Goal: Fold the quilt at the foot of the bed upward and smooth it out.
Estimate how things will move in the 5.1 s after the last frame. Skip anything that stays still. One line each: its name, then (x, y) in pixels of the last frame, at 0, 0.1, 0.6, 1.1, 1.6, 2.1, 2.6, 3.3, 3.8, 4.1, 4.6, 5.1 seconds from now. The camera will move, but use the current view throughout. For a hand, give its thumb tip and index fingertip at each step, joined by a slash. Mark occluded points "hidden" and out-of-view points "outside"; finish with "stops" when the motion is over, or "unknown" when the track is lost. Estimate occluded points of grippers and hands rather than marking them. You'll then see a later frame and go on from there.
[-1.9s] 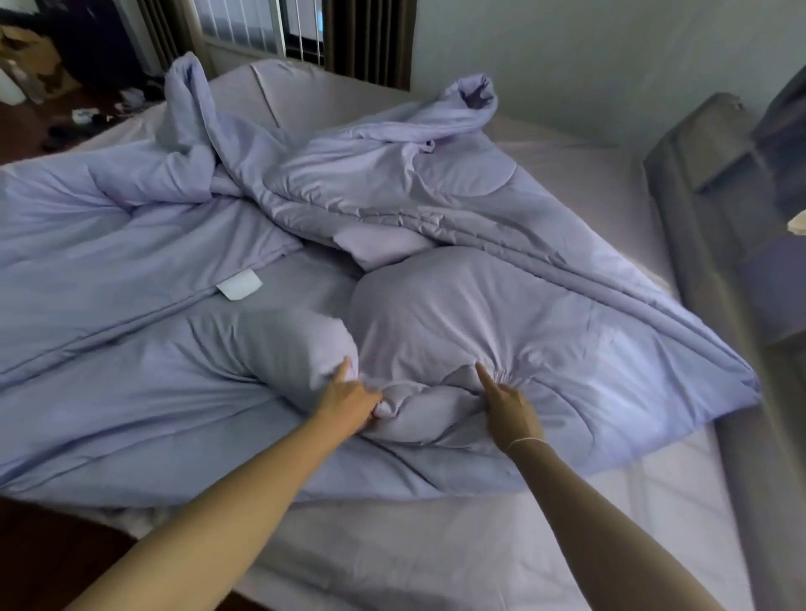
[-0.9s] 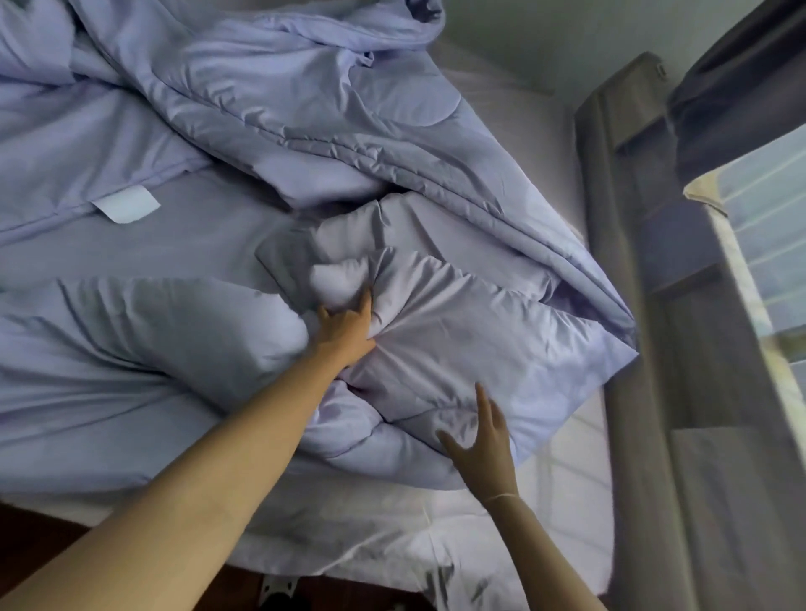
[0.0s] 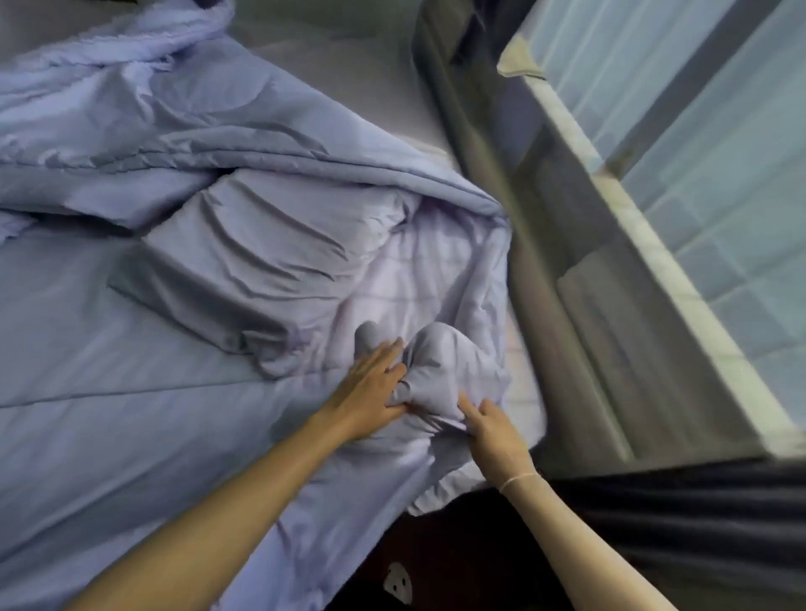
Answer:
lavender quilt: (214, 365) (243, 380) (273, 381) (92, 328) (92, 328) (92, 328) (92, 328) (92, 328) (3, 273) outside outside outside
left hand: (408, 404)/(401, 372) (458, 441)/(448, 400) (480, 484)/(476, 445) (376, 436)/(368, 395) (244, 433)/(247, 424) outside outside outside outside outside outside outside
right hand: (471, 433)/(452, 393) (523, 468)/(499, 417) (554, 493)/(549, 451) (461, 435)/(457, 394) (371, 426)/(377, 376) (142, 447)/(143, 404) outside outside outside outside outside outside

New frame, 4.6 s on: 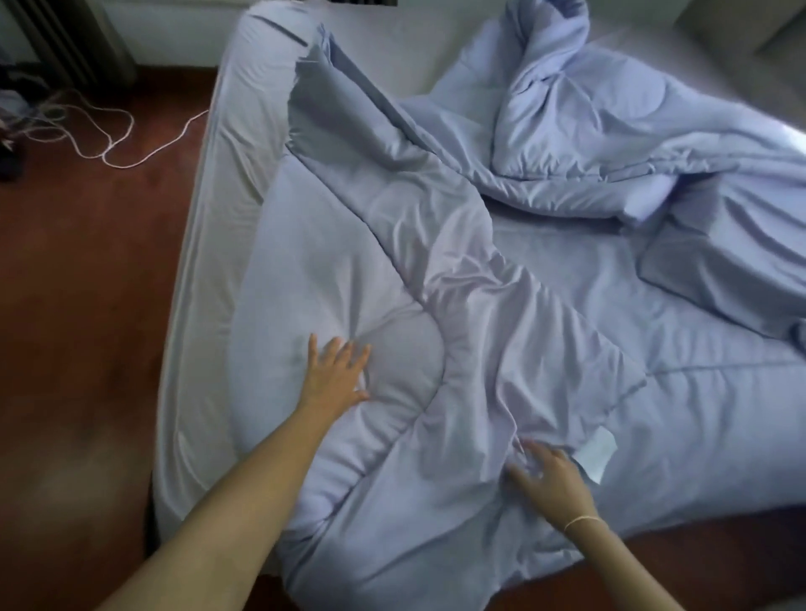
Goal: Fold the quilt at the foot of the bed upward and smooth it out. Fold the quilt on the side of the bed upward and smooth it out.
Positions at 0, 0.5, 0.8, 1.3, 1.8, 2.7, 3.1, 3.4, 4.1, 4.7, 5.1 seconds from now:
lavender quilt: (504, 290) (485, 313) (490, 294) (486, 291) (399, 313) (407, 328) (403, 327) (410, 314) (386, 334) (395, 319) (493, 307)
left hand: (361, 408)/(355, 359) (302, 410)/(308, 390) (382, 360)/(370, 345) (383, 370)/(399, 349) outside/(46, 369) (161, 455)/(190, 416) (122, 448)/(138, 439) (103, 460)/(122, 460) (150, 349)/(154, 353) (125, 386)/(170, 364) (182, 255)/(216, 244)
right hand: (508, 466)/(516, 442) (490, 401)/(525, 371) (522, 393)/(570, 365) (516, 406)/(510, 384) (202, 431)/(206, 405) (195, 526)/(235, 455) (215, 496)/(231, 456) (195, 523)/(216, 487) (156, 505)/(164, 488) (119, 462)/(193, 451) (191, 398)/(202, 404)

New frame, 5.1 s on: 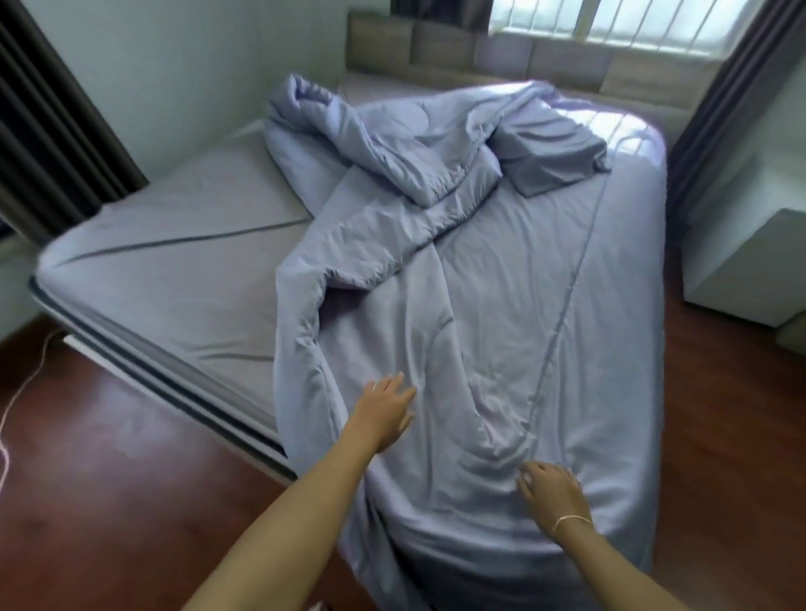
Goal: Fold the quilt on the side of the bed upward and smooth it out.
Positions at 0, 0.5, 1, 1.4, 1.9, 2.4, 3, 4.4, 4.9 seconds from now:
lavender quilt: (479, 302) (479, 302) (479, 302) (473, 276) (459, 278) (411, 286) (416, 288) (402, 303) (350, 264)
left hand: (408, 411)/(409, 383) (250, 303)/(257, 275) (231, 286)/(242, 265) (201, 261)/(211, 270) (191, 256)/(197, 266) (191, 240)/(204, 228) (249, 245)/(248, 221) (255, 238)/(261, 238) (101, 202)/(106, 204)
right hand: (519, 479)/(520, 480) (344, 336)/(348, 327) (319, 262)/(337, 250) (320, 280)/(353, 262) (306, 275)/(311, 275) (163, 328)/(173, 330) (267, 270)/(305, 247) (293, 295)/(312, 290) (174, 230)/(181, 238)

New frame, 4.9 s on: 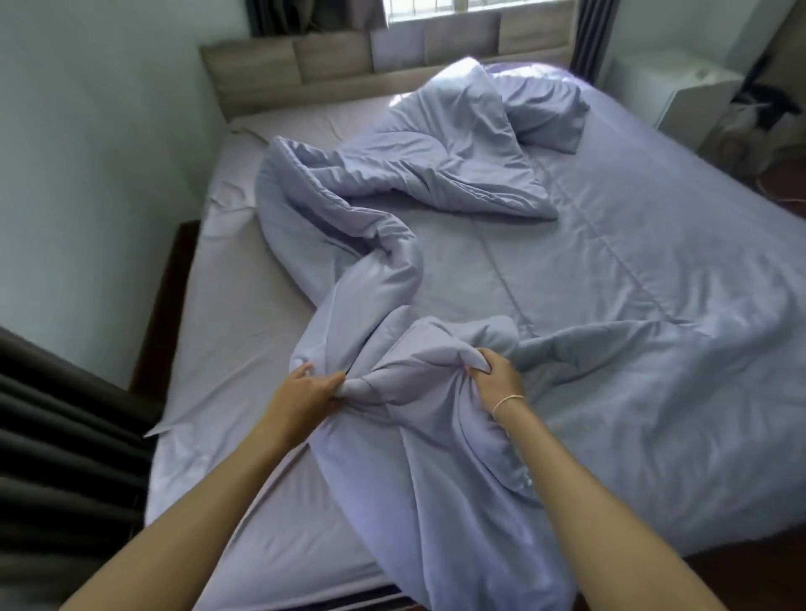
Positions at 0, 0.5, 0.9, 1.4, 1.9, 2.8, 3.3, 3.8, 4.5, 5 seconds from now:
lavender quilt: (516, 290) (404, 368) (408, 383) (427, 384) (406, 352) (349, 364) (294, 378) (281, 389) (290, 376) (542, 288)
left hand: (336, 394)/(334, 394) outside (208, 604)/(216, 570) (256, 542)/(257, 503) (143, 565)/(156, 556) (68, 576)/(60, 518) (76, 547)/(76, 508) (101, 532)/(125, 496) (145, 500)/(172, 457) (83, 448)/(114, 417)
right hand: (464, 358)/(464, 364) (305, 499)/(310, 509) (328, 602)/(322, 576) (379, 565)/(399, 512) (313, 593)/(316, 574) (333, 496)/(339, 449) (265, 526)/(284, 471) (249, 544)/(291, 469) (254, 539)/(293, 468) (125, 474)/(159, 472)

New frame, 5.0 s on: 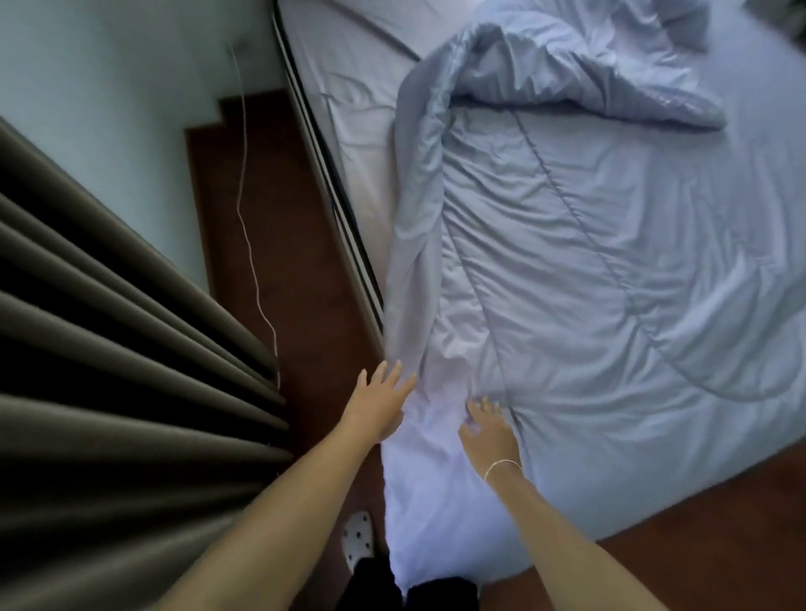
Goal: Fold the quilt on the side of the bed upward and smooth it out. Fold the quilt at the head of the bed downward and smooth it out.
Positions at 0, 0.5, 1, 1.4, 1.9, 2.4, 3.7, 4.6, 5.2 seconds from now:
lavender quilt: (592, 265) (592, 265) (592, 265) (592, 265) (573, 77) (554, 62) (524, 73) outside outside
left hand: (398, 403)/(412, 368) (361, 223)/(378, 205) (366, 80)/(377, 69) (342, 15)/outside (336, 1)/outside outside (445, 14)/(469, 4) outside outside
right hand: (463, 423)/(467, 416) (431, 246)/(430, 237) (435, 117)/(441, 114) (418, 63)/(443, 56) (446, 35)/(484, 27) (388, 50)/(388, 57) (467, 40)/(498, 54) (385, 37)/(414, 47) outside

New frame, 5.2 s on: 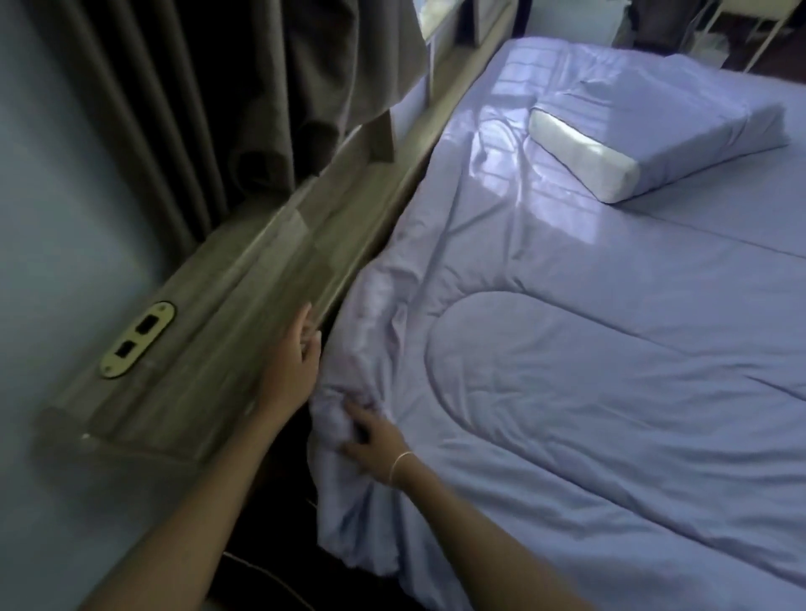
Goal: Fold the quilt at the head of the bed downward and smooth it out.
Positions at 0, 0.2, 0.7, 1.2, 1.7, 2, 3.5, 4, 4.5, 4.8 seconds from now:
lavender quilt: (567, 315) (528, 316) (532, 354) (489, 394) (463, 380) (389, 383) (419, 401) (427, 404) (450, 415) (478, 399)
left hand: (315, 335)/(307, 307) (316, 335)/(312, 311) (418, 430)/(399, 383) (414, 428)/(398, 389) (303, 497)/(256, 474) (262, 488)/(219, 493) (308, 458)/(288, 434) (301, 448)/(298, 433) (349, 375)/(339, 355) (357, 370)/(342, 355)
right hand: (344, 447)/(348, 410) (323, 459)/(309, 445) (466, 474)/(508, 415) (482, 468)/(507, 433) (396, 472)/(403, 425) (306, 423)/(305, 378) (383, 420)/(386, 387) (383, 423)/(389, 389) (353, 559)/(332, 519) (373, 509)/(358, 488)

